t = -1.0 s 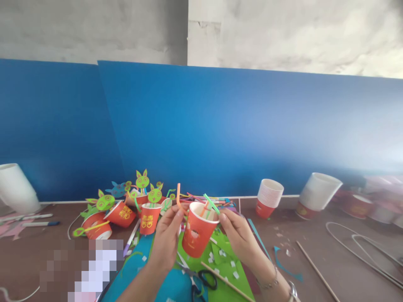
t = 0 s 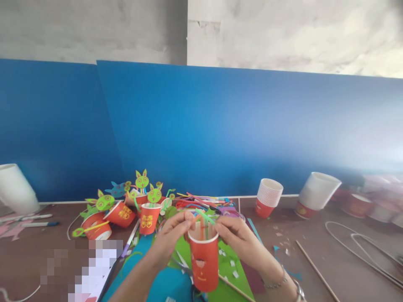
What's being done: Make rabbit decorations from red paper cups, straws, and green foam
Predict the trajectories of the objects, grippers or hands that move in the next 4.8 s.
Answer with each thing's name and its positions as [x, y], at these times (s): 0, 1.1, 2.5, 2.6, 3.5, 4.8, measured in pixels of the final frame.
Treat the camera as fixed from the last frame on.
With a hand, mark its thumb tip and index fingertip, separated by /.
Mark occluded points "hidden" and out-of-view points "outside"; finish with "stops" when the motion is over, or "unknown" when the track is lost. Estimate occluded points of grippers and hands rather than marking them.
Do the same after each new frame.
red paper cup with orange and green straws: [204, 258] [204, 263] [202, 268] [199, 268] [194, 243] [190, 213]
left hand: [194, 221]/[191, 231] [198, 222]/[197, 233] [207, 233]/[204, 243] [206, 232]/[202, 242] [188, 212]/[184, 199] [195, 216]/[192, 205]
right hand: [214, 223]/[226, 241] [212, 229]/[218, 247] [209, 250]/[218, 256] [207, 250]/[214, 256] [200, 249]/[198, 224] [190, 242]/[191, 244]

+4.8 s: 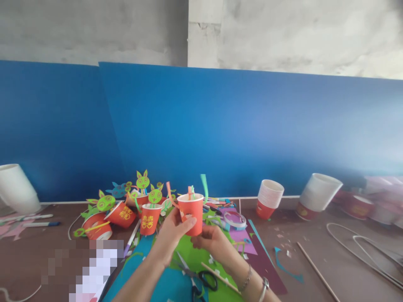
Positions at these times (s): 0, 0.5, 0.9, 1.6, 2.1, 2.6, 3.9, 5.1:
red paper cup with orange and green straws: [191, 214] [192, 215] [191, 214] [202, 223] [206, 228] [201, 251] [194, 256] [198, 267]
left hand: [196, 217]/[193, 205] [196, 219]/[194, 207] [197, 220]/[193, 208] [204, 239]/[199, 214] [200, 227]/[202, 209] [196, 220]/[207, 225] [193, 215]/[197, 225] [201, 222]/[205, 225]
right hand: [191, 243]/[191, 245] [190, 246]/[191, 248] [195, 241]/[193, 242] [218, 219]/[213, 209] [211, 220]/[212, 223] [211, 238]/[212, 245] [208, 222]/[206, 240] [207, 234]/[206, 224]

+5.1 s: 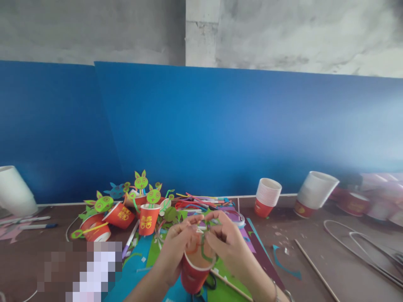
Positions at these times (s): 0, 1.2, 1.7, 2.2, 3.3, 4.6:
red paper cup with orange and green straws: [196, 267] [194, 222] [186, 219] [172, 237] [172, 245] [179, 240]
black-handled scissors: [203, 289] [203, 289] [203, 289] [197, 289] [219, 272] [210, 257]
left hand: [199, 222]/[203, 225] [200, 225]/[194, 206] [191, 218]/[184, 205] [175, 235]/[170, 222] [175, 254]/[172, 230] [181, 244]/[177, 221]
right hand: [205, 233]/[205, 224] [198, 236]/[199, 212] [210, 254]/[203, 242] [209, 286]/[197, 265] [211, 270]/[211, 255] [207, 264]/[212, 249]

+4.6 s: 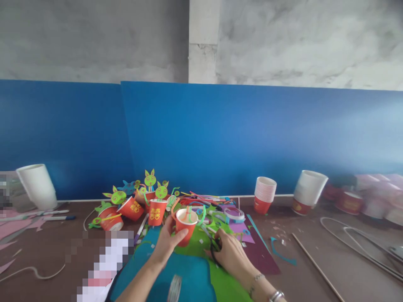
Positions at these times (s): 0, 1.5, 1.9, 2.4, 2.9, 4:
red paper cup with orange and green straws: [185, 226] [189, 229] [189, 229] [193, 234] [196, 234] [187, 233]
black-handled scissors: [213, 241] [208, 248] stops
left hand: [187, 228]/[183, 212] [196, 239]/[189, 216] [196, 238]/[187, 214] [199, 247]/[194, 215] [201, 249]/[197, 222] [177, 214]/[182, 210]
right hand: [210, 251]/[215, 240] [200, 225]/[197, 234] [199, 228]/[191, 230] [203, 226]/[199, 217] [201, 224]/[199, 227] [197, 218]/[192, 221]

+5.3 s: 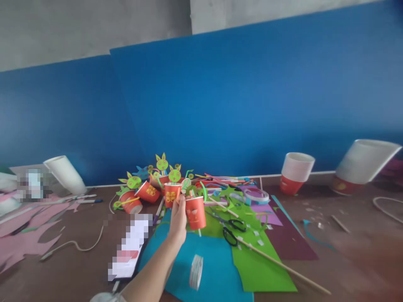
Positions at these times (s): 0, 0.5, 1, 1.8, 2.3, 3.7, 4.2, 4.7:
red paper cup with orange and green straws: [195, 212] [185, 213] stops
black-handled scissors: [228, 226] [228, 226] [228, 226] [234, 214] [245, 214] [234, 212] stops
long wooden stick: [282, 266] [282, 266] [282, 266] [288, 236] [292, 218] [281, 214] stops
clear tape roll: [196, 272] [196, 272] [196, 272] [196, 272] [196, 272] [196, 272] [196, 272] [201, 250]
green foam offcuts: [242, 210] [242, 210] [242, 210] [234, 198] [234, 196] [237, 194] stops
left hand: [184, 195]/[186, 194] [183, 197]/[179, 194] [237, 245]/[242, 239] [257, 282]/[255, 281] [254, 281]/[253, 280] [246, 276]/[245, 269] unknown

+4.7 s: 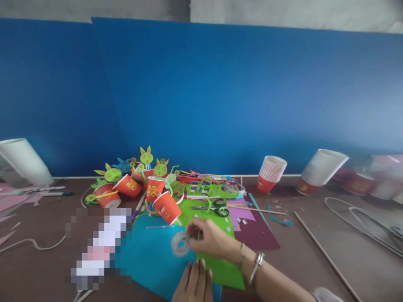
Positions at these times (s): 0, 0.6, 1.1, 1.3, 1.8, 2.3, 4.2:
clear tape roll: [181, 244] [200, 269] [207, 262] [207, 257] [207, 259] [207, 264] hidden
white marker with red end: [197, 197] [197, 197] [197, 197] [197, 197] [187, 196] hidden [217, 253]
right hand: [191, 242]/[186, 237] [210, 238]/[204, 238] [220, 207]/[217, 208] [222, 199]/[217, 199] [186, 197]/[188, 196] [199, 189]/[195, 184] [212, 254]/[207, 244]

